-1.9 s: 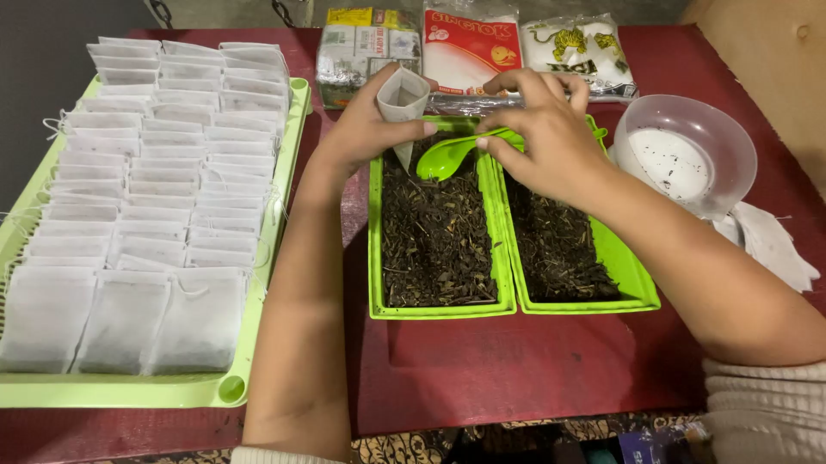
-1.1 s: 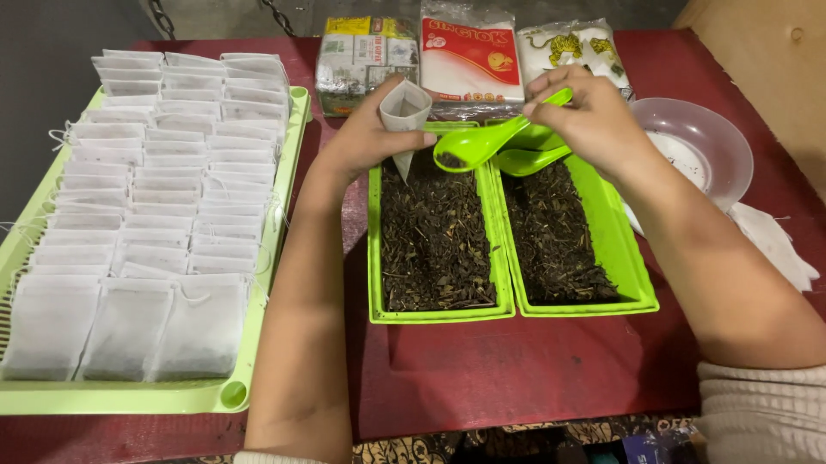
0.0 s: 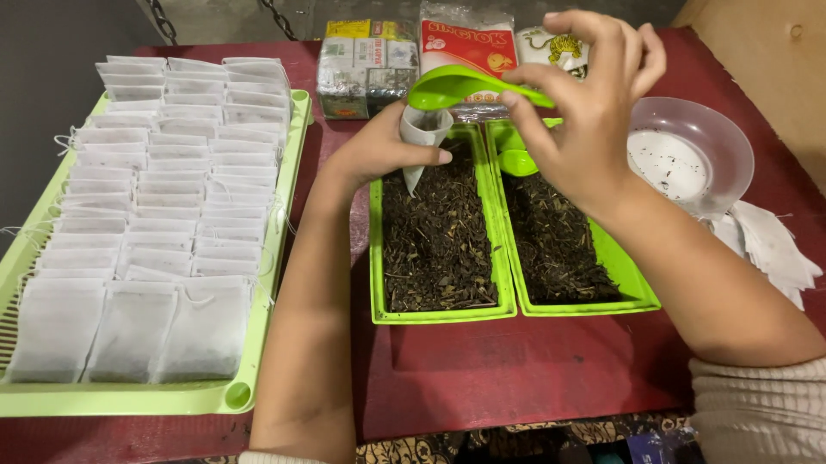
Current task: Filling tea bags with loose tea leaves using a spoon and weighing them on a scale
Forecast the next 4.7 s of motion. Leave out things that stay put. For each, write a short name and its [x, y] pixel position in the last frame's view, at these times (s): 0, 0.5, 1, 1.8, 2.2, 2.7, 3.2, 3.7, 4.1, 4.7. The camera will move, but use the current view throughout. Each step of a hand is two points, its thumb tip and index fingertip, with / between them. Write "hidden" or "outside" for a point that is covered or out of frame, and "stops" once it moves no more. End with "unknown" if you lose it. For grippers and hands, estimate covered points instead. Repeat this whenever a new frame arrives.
green plastic spoon: [478, 82] [507, 97] [488, 127] [484, 143] [483, 154] [491, 162] [509, 137] [530, 97] [496, 99] [485, 161]
white drawstring tea bag: [421, 139] [411, 134] [413, 138] [415, 138] [415, 139] [416, 139] [421, 137] [445, 148] [443, 150] [416, 133]
left hand: [450, 159]/[453, 117] [439, 150]/[432, 120] [440, 155]/[440, 123] [442, 155]/[442, 124] [442, 156]/[441, 125] [443, 155]/[445, 122] [449, 156]/[449, 118] [471, 171]/[475, 121] [470, 170]/[475, 116] [440, 148]/[448, 109]
right hand: [506, 88]/[510, 80] [527, 97]/[540, 90] [497, 143]/[504, 127] [501, 153]/[499, 138] [502, 152]/[499, 141] [512, 145]/[513, 146] [538, 118]/[542, 123] [571, 82]/[578, 85] [530, 126]/[544, 104] [499, 165]/[506, 150]

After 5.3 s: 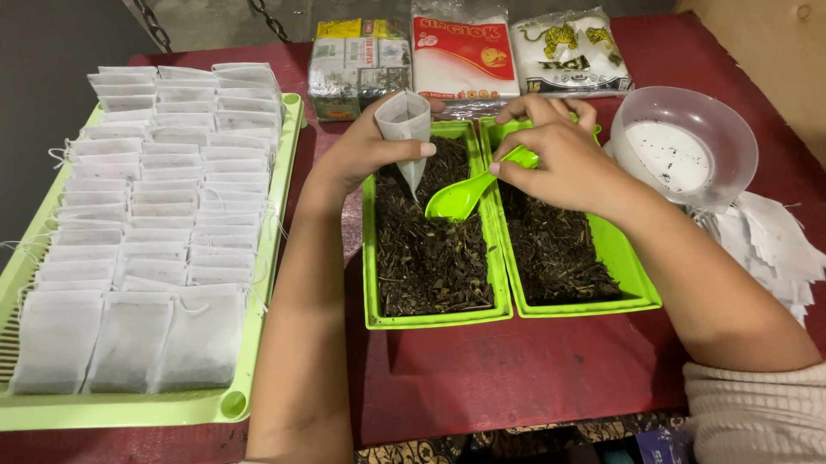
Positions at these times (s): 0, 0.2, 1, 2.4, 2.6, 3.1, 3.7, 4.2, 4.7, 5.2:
green plastic spoon: [478, 184] [482, 182] [524, 85] [479, 189] [478, 191] [519, 113] [518, 76] [477, 187] [478, 194] [478, 194]
white drawstring tea bag: [407, 137] [406, 137] [441, 154] [386, 139] [387, 140] [411, 146] [427, 154] [427, 117] [518, 106] [519, 93]
left hand: [434, 157]/[437, 109] [434, 157]/[438, 108] [466, 176]/[483, 138] [390, 136]/[411, 97] [391, 138]/[416, 98] [434, 160]/[439, 137] [449, 170]/[467, 137] [472, 116]/[432, 88] [544, 155]/[485, 77] [514, 160]/[507, 125]
right hand: [498, 172]/[501, 165] [505, 164]/[510, 162] [569, 74]/[571, 71] [491, 179]/[494, 177] [491, 177]/[493, 174] [551, 95]/[554, 96] [568, 103]/[567, 92] [490, 164]/[488, 138] [529, 158]/[520, 77] [517, 142]/[516, 123]

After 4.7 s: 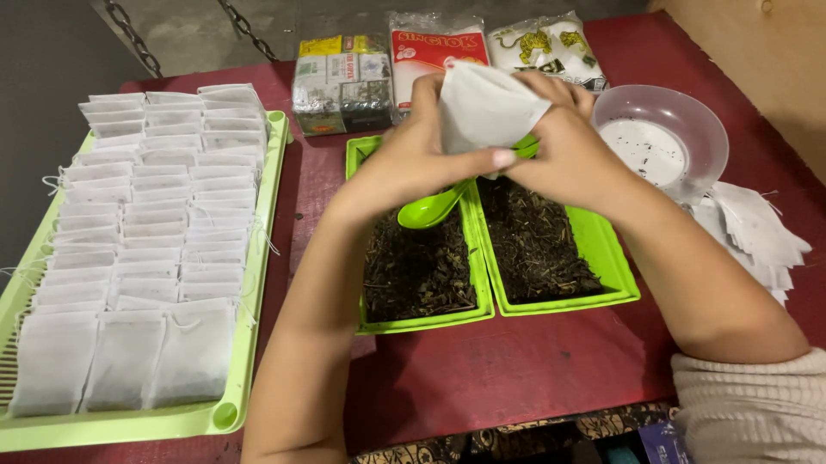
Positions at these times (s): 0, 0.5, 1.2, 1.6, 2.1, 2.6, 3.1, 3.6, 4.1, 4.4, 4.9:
white drawstring tea bag: [485, 113] [487, 101] [478, 138] [472, 134] [460, 138] [457, 133] [463, 154] [465, 134] [463, 136] [460, 137] [460, 127]
left hand: [507, 159]/[454, 88] [486, 165]/[480, 132] [469, 188]/[468, 159] [468, 184]/[467, 144] [465, 155]/[466, 139] [466, 169]/[462, 133] [464, 162]/[463, 152] [468, 170]/[466, 137] [476, 188]/[476, 150] [476, 190]/[476, 151] [479, 184]/[477, 157]
right hand: [502, 162]/[488, 86] [488, 147]/[487, 129] [476, 181]/[473, 170] [478, 175]/[484, 149] [478, 178]/[490, 168] [483, 168]/[498, 161] [489, 161]/[493, 156] [482, 174]/[490, 162] [487, 168]/[500, 161] [488, 170]/[499, 166] [491, 161]/[500, 159]

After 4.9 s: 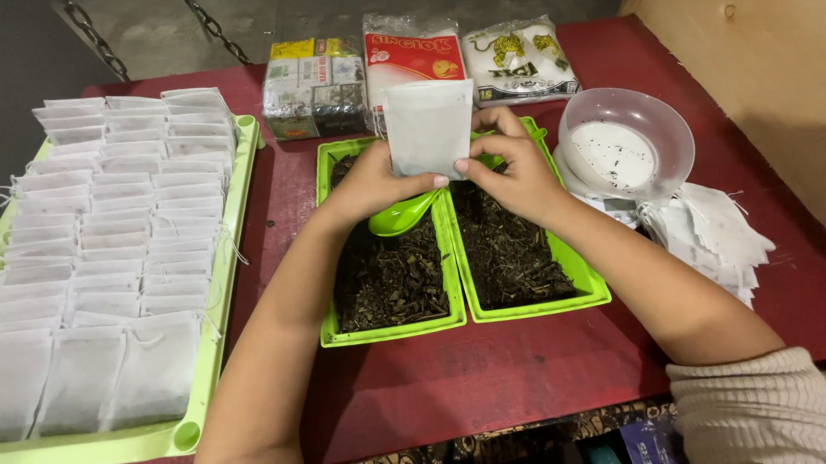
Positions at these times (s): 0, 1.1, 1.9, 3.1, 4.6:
white drawstring tea bag: [429, 130] [446, 151] [437, 164] [441, 134] [441, 145]
right hand: [461, 164]/[470, 162] [458, 177]/[466, 168] [458, 192]/[462, 180] [454, 186]/[458, 163] [456, 190]/[457, 182]

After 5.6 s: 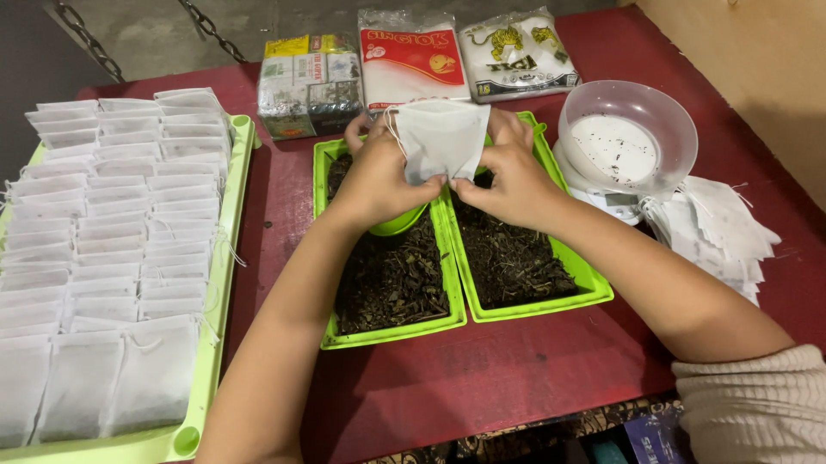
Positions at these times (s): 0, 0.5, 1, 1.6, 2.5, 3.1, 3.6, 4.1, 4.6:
white drawstring tea bag: [441, 142] [445, 124] [446, 116] [614, 88] [604, 126] stops
left hand: [446, 185]/[436, 149] [441, 170]/[425, 152] [436, 163]/[430, 149] [303, 125]/[318, 130] [294, 132]/[320, 145] stops
right hand: [454, 187]/[467, 173] [459, 172]/[464, 160] [466, 149]/[471, 147] [633, 116]/[642, 127] [651, 139]/[665, 125] [654, 117]/[661, 111] [672, 102]/[668, 103] [650, 116]/[654, 105] [606, 106]/[610, 89]

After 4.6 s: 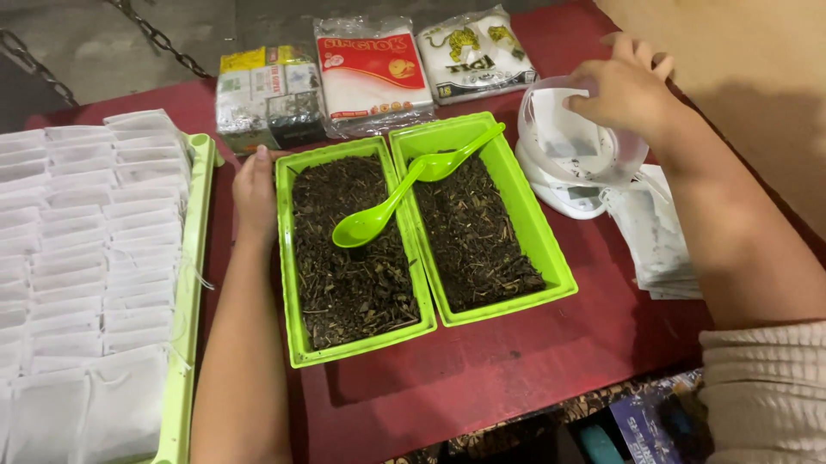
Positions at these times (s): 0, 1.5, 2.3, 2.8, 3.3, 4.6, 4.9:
white drawstring tea bag: [564, 122] [449, 179] [204, 320] [92, 392] [78, 423] [108, 428] [146, 447]
left hand: [262, 150]/[286, 158] [422, 202]/[380, 107] [215, 326]/[208, 310] [106, 396]/[87, 374] [93, 449]/[74, 423] [114, 416]/[93, 380] [227, 354]/[169, 280]
right hand: [565, 101]/[568, 84] [462, 136]/[467, 134] [244, 304]/[243, 284] [136, 379]/[156, 356] [118, 388]/[149, 376] [167, 367]/[166, 347] [266, 316]/[249, 286]

